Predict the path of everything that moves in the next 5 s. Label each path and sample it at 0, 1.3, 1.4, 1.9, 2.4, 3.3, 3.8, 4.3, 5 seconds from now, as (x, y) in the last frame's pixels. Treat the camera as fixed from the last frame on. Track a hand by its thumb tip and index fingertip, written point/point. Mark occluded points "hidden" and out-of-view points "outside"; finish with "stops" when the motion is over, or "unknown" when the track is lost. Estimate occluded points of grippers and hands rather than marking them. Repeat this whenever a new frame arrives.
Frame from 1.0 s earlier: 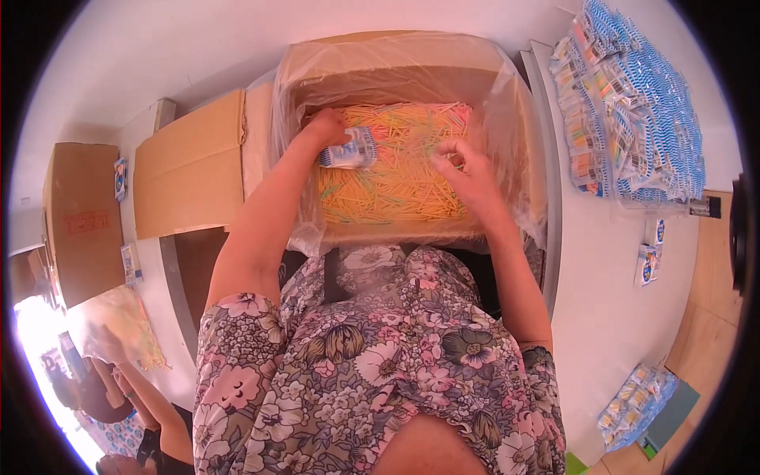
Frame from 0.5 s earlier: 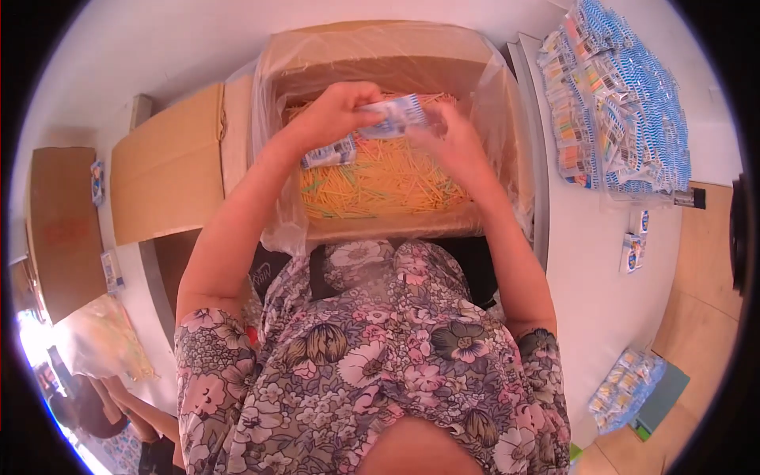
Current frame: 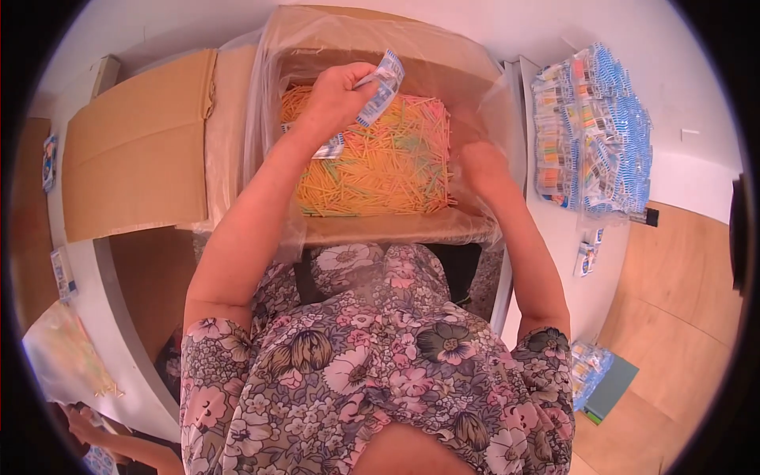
blue and white plastic packet: (379, 89) (392, 122) (395, 135) (422, 153) (410, 174) (417, 108) (415, 113) (429, 131) (423, 90)
bunch of pink sticks: hidden hidden hidden (426, 112) (438, 126) (451, 156) (484, 147) (457, 123) (425, 79)
left hand: (382, 83)/(388, 81) (390, 115)/(389, 113) (389, 131)/(391, 127) (417, 150)/(421, 143) (405, 167)/(409, 161) (414, 103)/(418, 108) (409, 115)/(411, 112) (415, 133)/(418, 127) (410, 90)/(414, 88)
right hand: (458, 165)/(458, 162) (427, 111)/(441, 111) (435, 111)/(446, 111) (430, 110)/(429, 116) (438, 107)/(445, 116) (439, 132)/(437, 132) (472, 119)/(484, 131) (453, 91)/(464, 106) (406, 127)/(415, 122)

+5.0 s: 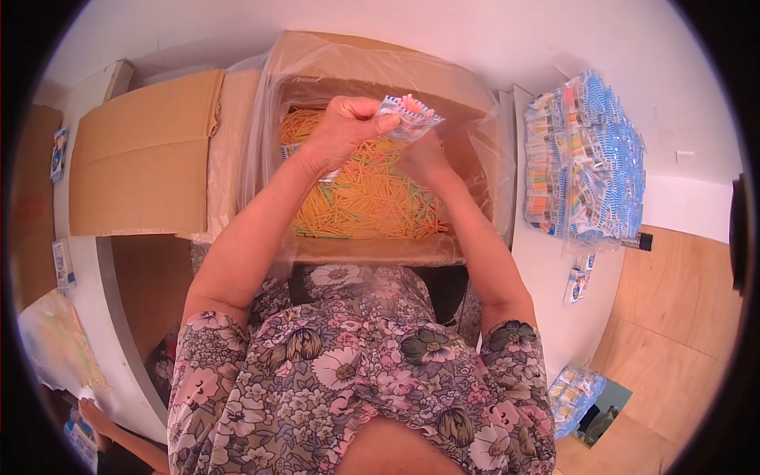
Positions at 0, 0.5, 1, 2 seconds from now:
blue and white plastic packet: (408, 120) (413, 121) (416, 183) (415, 173)
bunch of pink sticks: (411, 109) (420, 113) (421, 186) (422, 176)
left hand: (396, 120)/(401, 118) (396, 121)/(404, 120) (406, 180)/(419, 175) (402, 177)/(407, 175)
right hand: (397, 153)/(406, 149) (399, 164)/(403, 161) (437, 146)/(436, 151) (426, 159)/(425, 151)

